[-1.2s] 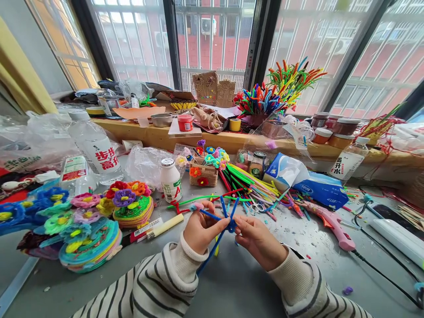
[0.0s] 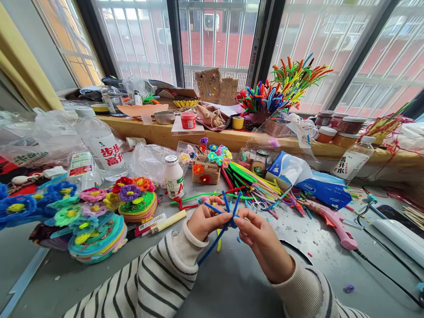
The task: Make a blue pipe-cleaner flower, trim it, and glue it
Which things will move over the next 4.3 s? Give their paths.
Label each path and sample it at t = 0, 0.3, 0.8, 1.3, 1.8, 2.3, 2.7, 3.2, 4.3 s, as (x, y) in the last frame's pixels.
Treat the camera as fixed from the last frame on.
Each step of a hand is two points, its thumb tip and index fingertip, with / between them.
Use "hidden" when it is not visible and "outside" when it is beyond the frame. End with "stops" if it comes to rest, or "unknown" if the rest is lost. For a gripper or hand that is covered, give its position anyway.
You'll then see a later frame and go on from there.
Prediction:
blue pipe-cleaner flower: (233, 221) (233, 223) (232, 222) (239, 217) (254, 193) (232, 211) (229, 216) (229, 220) (229, 222)
left hand: (230, 215)/(220, 203) (232, 217)/(221, 205) (232, 216)/(220, 204) (228, 207)/(224, 202) (197, 192)/(209, 196) (227, 207)/(229, 208) (230, 212)/(228, 211) (231, 217)/(229, 218) (233, 221)/(230, 217)
right hand: (239, 219)/(241, 224) (239, 214)/(235, 221) (237, 216)/(233, 220) (245, 206)/(247, 207) (263, 197)/(264, 195) (244, 213)/(242, 211) (242, 213)/(237, 213) (252, 204)/(249, 206) (247, 208)/(244, 211)

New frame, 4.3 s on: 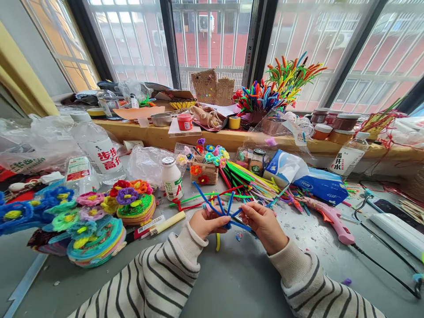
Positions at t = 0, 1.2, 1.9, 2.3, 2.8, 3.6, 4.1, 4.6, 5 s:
left hand: (231, 220)/(228, 216) (232, 219)/(232, 217) (230, 213)/(226, 215) (229, 215)/(225, 216) (229, 214)/(224, 216) (230, 218)/(228, 217) (231, 220)/(224, 217) (226, 224)/(235, 223) (227, 215)/(223, 211)
right hand: (244, 207)/(241, 209) (239, 215)/(241, 211) (240, 218)/(237, 210) (238, 222)/(228, 217) (238, 220)/(231, 218) (240, 221)/(229, 216) (237, 224)/(232, 222) (232, 225)/(234, 228) (234, 219)/(233, 224)

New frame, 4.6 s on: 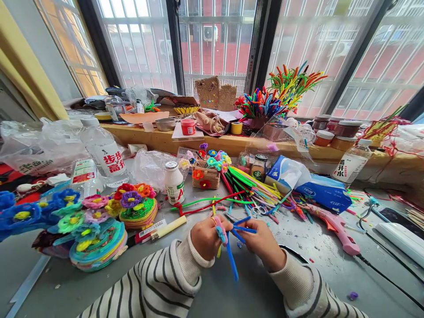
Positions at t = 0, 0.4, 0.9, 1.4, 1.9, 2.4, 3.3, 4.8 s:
blue pipe-cleaner flower: (232, 230) (227, 223) (228, 227) (227, 227) (228, 228) (228, 228) (230, 223) (228, 225)
left hand: (228, 230)/(237, 229) (229, 221)/(225, 217) (232, 224)/(228, 223) (232, 226)/(227, 223) (234, 223)/(228, 236) (234, 223)/(229, 238) (232, 225)/(228, 225) (231, 222)/(226, 226)
right hand: (233, 231)/(236, 235) (236, 225)/(235, 231) (239, 229)/(231, 225) (237, 230)/(233, 229) (241, 231)/(233, 227) (240, 233)/(233, 229) (238, 231)/(237, 233) (233, 225)/(236, 237)

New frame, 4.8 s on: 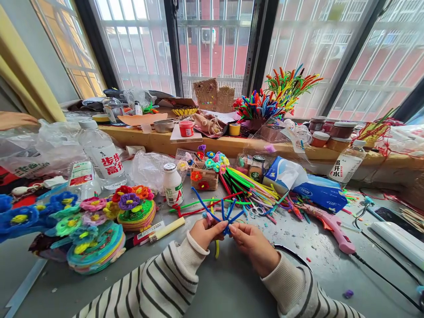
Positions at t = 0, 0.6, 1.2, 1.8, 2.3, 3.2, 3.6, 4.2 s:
left hand: (229, 223)/(224, 227) (230, 223)/(225, 224) (232, 225)/(229, 224) (229, 223)/(220, 216) (229, 223)/(216, 219) stops
right hand: (231, 225)/(234, 237) (231, 228)/(228, 230) (238, 218)/(236, 220) (240, 219)/(235, 221) (234, 223)/(236, 227) (236, 227)/(228, 220) (236, 229)/(228, 227) (236, 228)/(230, 225)

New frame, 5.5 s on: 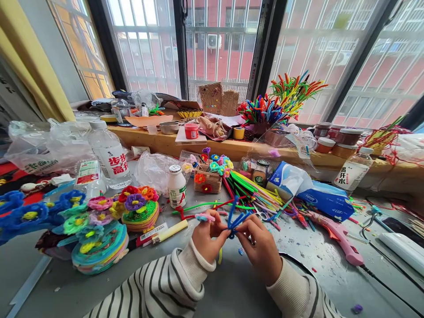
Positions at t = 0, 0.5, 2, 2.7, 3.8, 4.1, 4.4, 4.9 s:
left hand: (233, 231)/(221, 224) (230, 236)/(238, 233) (233, 230)/(219, 220) (234, 231)/(218, 220) (234, 229)/(220, 220) (235, 230)/(221, 221) (234, 230)/(220, 222) (232, 224)/(220, 218)
right hand: (239, 232)/(237, 235) (236, 231)/(241, 242) (238, 226)/(239, 236) (237, 226)/(238, 236) (241, 222)/(240, 235) (239, 225)/(239, 237) (239, 227)/(238, 238) (242, 223)/(241, 234)

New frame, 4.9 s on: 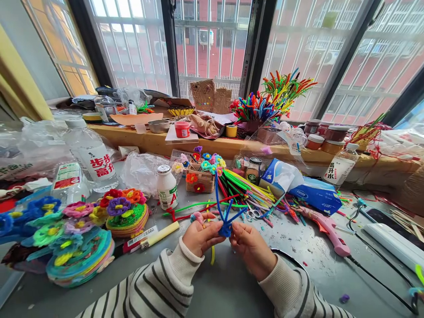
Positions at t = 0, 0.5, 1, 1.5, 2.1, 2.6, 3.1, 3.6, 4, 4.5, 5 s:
left hand: (224, 224)/(212, 218) (225, 229)/(212, 218) (226, 230)/(213, 220) (226, 228)/(216, 225) (225, 232)/(211, 223) (227, 233)/(208, 222) (224, 233)/(213, 228) (226, 231)/(210, 222) (225, 231)/(210, 223) (225, 230)/(211, 222) (226, 231)/(214, 223)
right hand: (233, 223)/(233, 235) (232, 225)/(231, 228) (237, 224)/(233, 222) (235, 232)/(228, 231) (234, 235)/(226, 229) (231, 235)/(227, 232) (229, 229)/(230, 236) (229, 226)/(231, 234) (229, 227)/(231, 237) (232, 227)/(231, 237) (229, 229)/(230, 237)

